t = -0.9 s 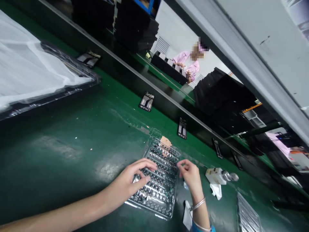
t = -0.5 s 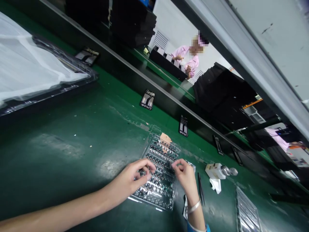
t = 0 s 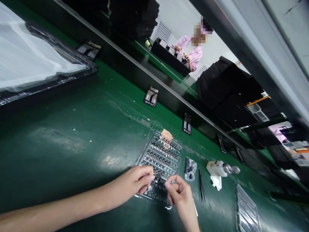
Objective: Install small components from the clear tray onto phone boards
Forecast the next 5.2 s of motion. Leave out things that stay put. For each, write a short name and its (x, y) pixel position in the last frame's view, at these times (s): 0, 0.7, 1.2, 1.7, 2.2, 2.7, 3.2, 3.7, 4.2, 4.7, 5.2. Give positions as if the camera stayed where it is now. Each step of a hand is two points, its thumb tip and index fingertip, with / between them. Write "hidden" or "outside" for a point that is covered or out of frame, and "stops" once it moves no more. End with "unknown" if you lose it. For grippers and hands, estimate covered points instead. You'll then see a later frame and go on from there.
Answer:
open phone frame with black flex cable: (152, 96) (152, 96) (152, 96) (152, 96) (152, 96) (162, 103) (165, 104) (142, 200) (136, 204) (134, 207) (150, 209)
tiny black component: (154, 177) (157, 184) (154, 183) (155, 187) (154, 186) hidden hidden hidden hidden hidden hidden
left hand: (155, 176)/(145, 190) (157, 183)/(151, 194) (157, 182)/(151, 190) (156, 186)/(150, 195) (159, 184)/(150, 193) (158, 178)/(154, 182) (149, 152)/(147, 156) (155, 186)/(150, 187) (147, 162)/(150, 168) (154, 183)/(154, 178) (154, 174)/(155, 169)
right hand: (165, 182)/(166, 187) (194, 180)/(194, 178) (182, 183)/(182, 182) (160, 190)/(156, 190) (174, 150)/(171, 149) (165, 111)/(169, 110) (171, 112)/(176, 111) (171, 171)/(169, 162) (162, 175)/(158, 168) (153, 178)/(148, 174) (161, 177)/(155, 170)

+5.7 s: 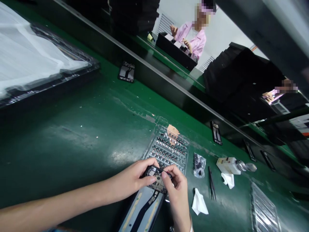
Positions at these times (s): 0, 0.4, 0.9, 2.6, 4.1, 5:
open phone frame with black flex cable: (145, 204) (140, 218) outside (158, 150) (190, 118) (190, 118)
tiny black component: hidden hidden hidden hidden (169, 173) (156, 178)
left hand: (155, 179)/(159, 173) (158, 176)/(156, 178) (159, 180)/(162, 164) (152, 151)/(143, 124) (152, 169)/(161, 157) (159, 174)/(151, 183)
right hand: (162, 171)/(163, 176) (160, 174)/(162, 181) (167, 172)/(168, 178) (162, 167)/(164, 154) (171, 173)/(171, 177) (154, 178)/(156, 184)

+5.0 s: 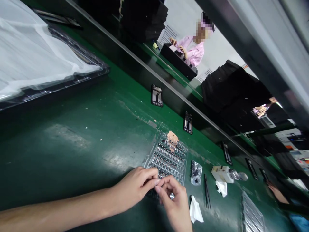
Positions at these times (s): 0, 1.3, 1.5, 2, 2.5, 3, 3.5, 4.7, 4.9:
tiny black component: (157, 184) (157, 190) (157, 191) (157, 190) (157, 187) (159, 186) (159, 182) (157, 179) (155, 174)
left hand: (161, 180)/(153, 189) (158, 188)/(152, 196) (158, 188)/(152, 197) (158, 187)/(153, 194) (160, 183)/(155, 190) (159, 182)/(156, 188) (159, 178)/(155, 185) (159, 176)/(155, 182) (158, 171)/(152, 178)
right hand: (156, 184)/(157, 190) (197, 184)/(196, 178) (197, 183)/(196, 177) (197, 182)/(196, 180) (198, 180)/(197, 179) (175, 185)/(174, 185) (161, 187)/(160, 185) (179, 140)/(179, 139) (196, 154)/(196, 152)

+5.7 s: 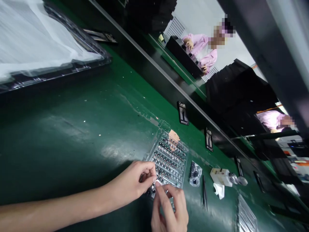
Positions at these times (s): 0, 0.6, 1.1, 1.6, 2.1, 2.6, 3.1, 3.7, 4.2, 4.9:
open phone frame with black flex cable: (183, 113) (183, 113) (183, 113) (194, 114) (153, 189) (148, 200) (148, 202) (154, 206) (150, 208) (154, 207)
white wiping cloth: (159, 186) (192, 200) (189, 202) (189, 202) (193, 204) (163, 187) (177, 197) (193, 203) stops
left hand: (157, 178)/(152, 185) (159, 178)/(153, 185) (159, 175)/(154, 183) (160, 166)/(155, 173) (157, 160)/(150, 167) (158, 174)/(154, 180) (159, 174)/(154, 181) (161, 181)/(157, 188) (153, 177)/(158, 180) (157, 184)/(161, 175)
right hand: (159, 191)/(155, 185) (193, 193)/(195, 190) (189, 131)/(194, 129) (196, 123)/(197, 123) (188, 199)/(191, 190) (162, 193)/(159, 185) (177, 196)/(175, 191) (172, 180)/(169, 174) (166, 187)/(164, 185) (170, 185)/(165, 186)

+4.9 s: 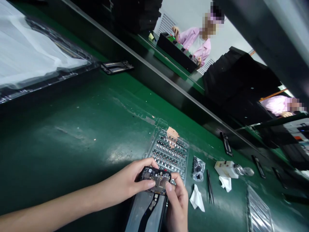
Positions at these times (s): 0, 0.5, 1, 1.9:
open phone frame with black flex cable: (149, 205) (142, 215) (140, 216) (156, 192)
left hand: (155, 182)/(158, 172) (150, 191)/(158, 179) (153, 185)/(158, 182) (147, 211)/(171, 177)
right hand: (168, 182)/(164, 183) (157, 181)/(160, 186) (159, 182)/(161, 188) (188, 180)/(181, 177)

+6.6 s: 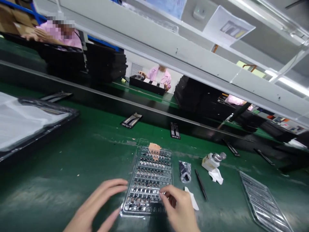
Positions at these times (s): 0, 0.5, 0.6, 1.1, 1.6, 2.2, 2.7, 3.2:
tiny black component: hidden hidden hidden (143, 187) (141, 193) hidden hidden (144, 190)
left hand: (117, 209)/(123, 192) (143, 196)/(142, 202) (143, 197)/(143, 201) (139, 183)/(138, 195) (141, 189)/(137, 200) (136, 230)/outside (140, 205)/(140, 219) (142, 187)/(138, 198)
right hand: (162, 191)/(159, 195) (158, 200)/(152, 205) (159, 200)/(154, 203) (148, 184)/(145, 192) (142, 194)/(142, 200) (163, 194)/(163, 198) (187, 180)/(186, 179) (148, 191)/(149, 193)

